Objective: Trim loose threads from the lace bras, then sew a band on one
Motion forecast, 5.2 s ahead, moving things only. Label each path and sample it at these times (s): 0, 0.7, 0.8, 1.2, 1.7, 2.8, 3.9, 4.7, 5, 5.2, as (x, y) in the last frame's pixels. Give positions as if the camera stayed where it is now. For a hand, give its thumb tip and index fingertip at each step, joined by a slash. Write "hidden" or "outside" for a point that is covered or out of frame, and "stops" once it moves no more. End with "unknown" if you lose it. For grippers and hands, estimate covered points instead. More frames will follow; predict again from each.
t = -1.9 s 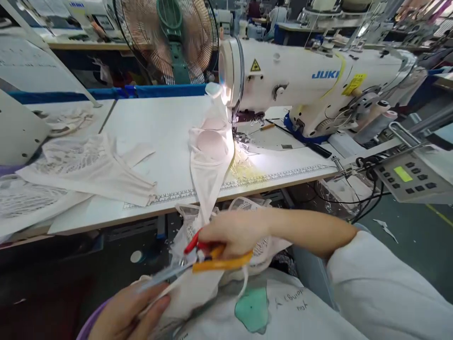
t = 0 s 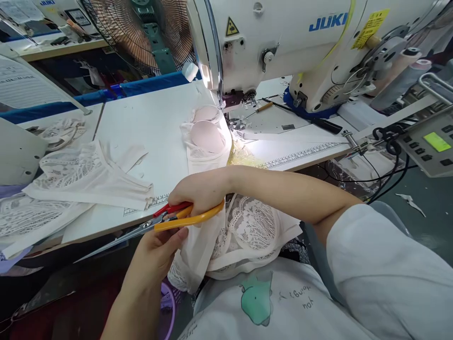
scissors with red and yellow handles: (159, 221) (216, 237) (215, 237) (202, 236) (210, 220) (271, 168) (259, 221) (215, 176) (206, 179) (209, 182)
pale pink lace bra: (198, 247) (181, 256) (180, 257) (180, 261) (186, 256) (230, 238) (220, 258) (223, 252) (220, 251) (218, 250)
left hand: (191, 228)/(187, 223) (172, 228)/(173, 233) (172, 229)/(175, 234) (172, 231)/(173, 240) (177, 234)/(177, 233) (209, 238)/(209, 236) (184, 230)/(166, 209) (212, 217)/(202, 201) (207, 211)/(213, 214) (204, 211)/(211, 221)
right hand: (194, 219)/(190, 213) (216, 267)/(239, 252) (213, 262)/(237, 253) (198, 264)/(226, 248) (205, 250)/(225, 235) (267, 188)/(268, 184) (254, 236)/(260, 230) (203, 208)/(211, 196) (197, 210)/(208, 197) (198, 212)/(207, 199)

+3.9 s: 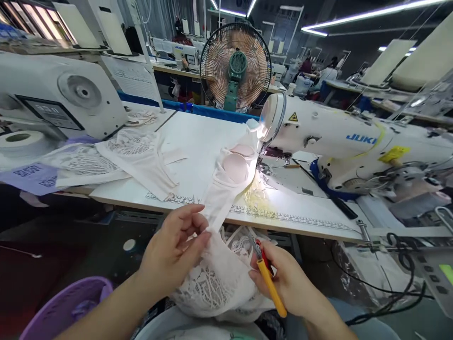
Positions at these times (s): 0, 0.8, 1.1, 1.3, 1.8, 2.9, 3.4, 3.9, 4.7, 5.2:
scissors with red and yellow handles: (261, 262) (247, 203) (238, 202) (239, 205) (240, 230) (290, 256) (304, 248) (294, 297) (261, 259) (263, 256)
pale pink lace bra: (219, 276) (228, 270) (223, 269) (222, 267) (213, 262) (218, 262) (248, 256) (221, 288) (226, 276) (224, 275)
left hand: (206, 232)/(202, 209) (229, 234)/(227, 217) (226, 228)/(227, 233) (226, 226)/(223, 237) (210, 218)/(202, 217) unknown
right hand: (251, 274)/(259, 271) (229, 223)/(236, 217) (222, 222)/(231, 216) (221, 224)/(229, 218) (221, 261)/(234, 231) (276, 258)/(284, 261) (288, 255)/(289, 249) (289, 316)/(298, 308) (256, 288)/(271, 276) (250, 269)/(270, 271)

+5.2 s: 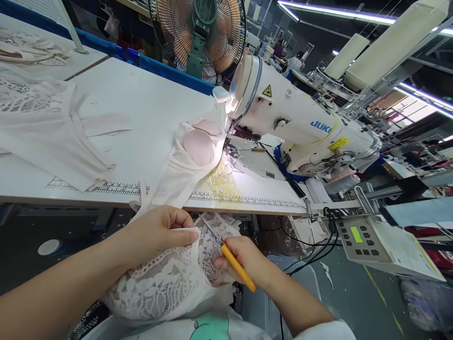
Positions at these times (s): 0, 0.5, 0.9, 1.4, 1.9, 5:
scissors with red and yellow handles: (224, 246) (220, 250) (209, 264) (200, 267) (202, 262) (247, 228)
pale pink lace bra: (177, 281) (175, 288) (170, 290) (169, 285) (178, 277) (190, 262)
left hand: (202, 237)/(184, 245) (188, 239)/(176, 246) (171, 241)/(161, 237) (150, 232)/(146, 236) (155, 226)/(153, 216) unknown
right hand: (209, 265)/(232, 260) (209, 281)/(228, 261) (196, 292)/(214, 268) (205, 281)/(207, 271) (212, 277)/(212, 267) (230, 240)/(237, 234)

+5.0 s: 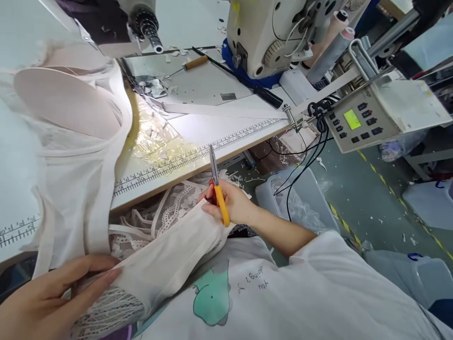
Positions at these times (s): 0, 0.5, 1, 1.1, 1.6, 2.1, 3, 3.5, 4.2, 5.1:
scissors with red and yellow handles: (217, 187) (216, 183) (215, 204) (215, 210) (213, 201) (219, 200) (215, 224) (215, 226) (231, 205) (231, 209)
pale pink lace bra: (156, 269) (154, 270) (181, 266) (190, 267) (193, 261) (188, 260) (164, 275) (164, 278) (165, 274) (153, 296)
right hand: (200, 214)/(209, 199) (196, 215)/(208, 200) (195, 232)/(208, 213) (195, 236)/(206, 218) (197, 227)/(207, 210) (213, 235)/(222, 204) (220, 251)/(229, 228) (218, 261)/(228, 229) (218, 238)/(230, 212) (212, 228)/(214, 221)

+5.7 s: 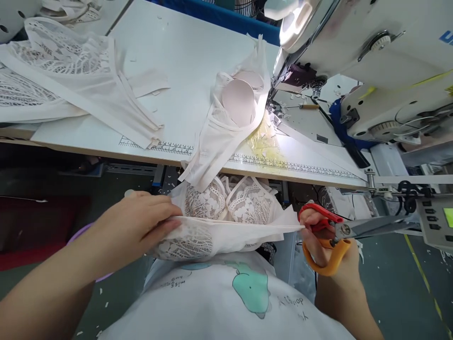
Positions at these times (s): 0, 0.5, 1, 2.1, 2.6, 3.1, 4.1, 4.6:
scissors with red and yellow handles: (341, 232) hidden hidden (202, 250) (212, 259) (208, 259) (223, 251) (222, 244)
pale pink lace bra: (216, 236) (210, 251) (211, 249) (167, 269) (171, 277) (179, 266) (180, 254) (178, 260)
left hand: (180, 221)/(180, 225) (152, 226)/(153, 227) (128, 233)/(126, 235) (143, 246)/(151, 226) (137, 258)/(149, 231) (135, 262)/(141, 264) (142, 241)/(147, 241) (135, 242)/(136, 231)

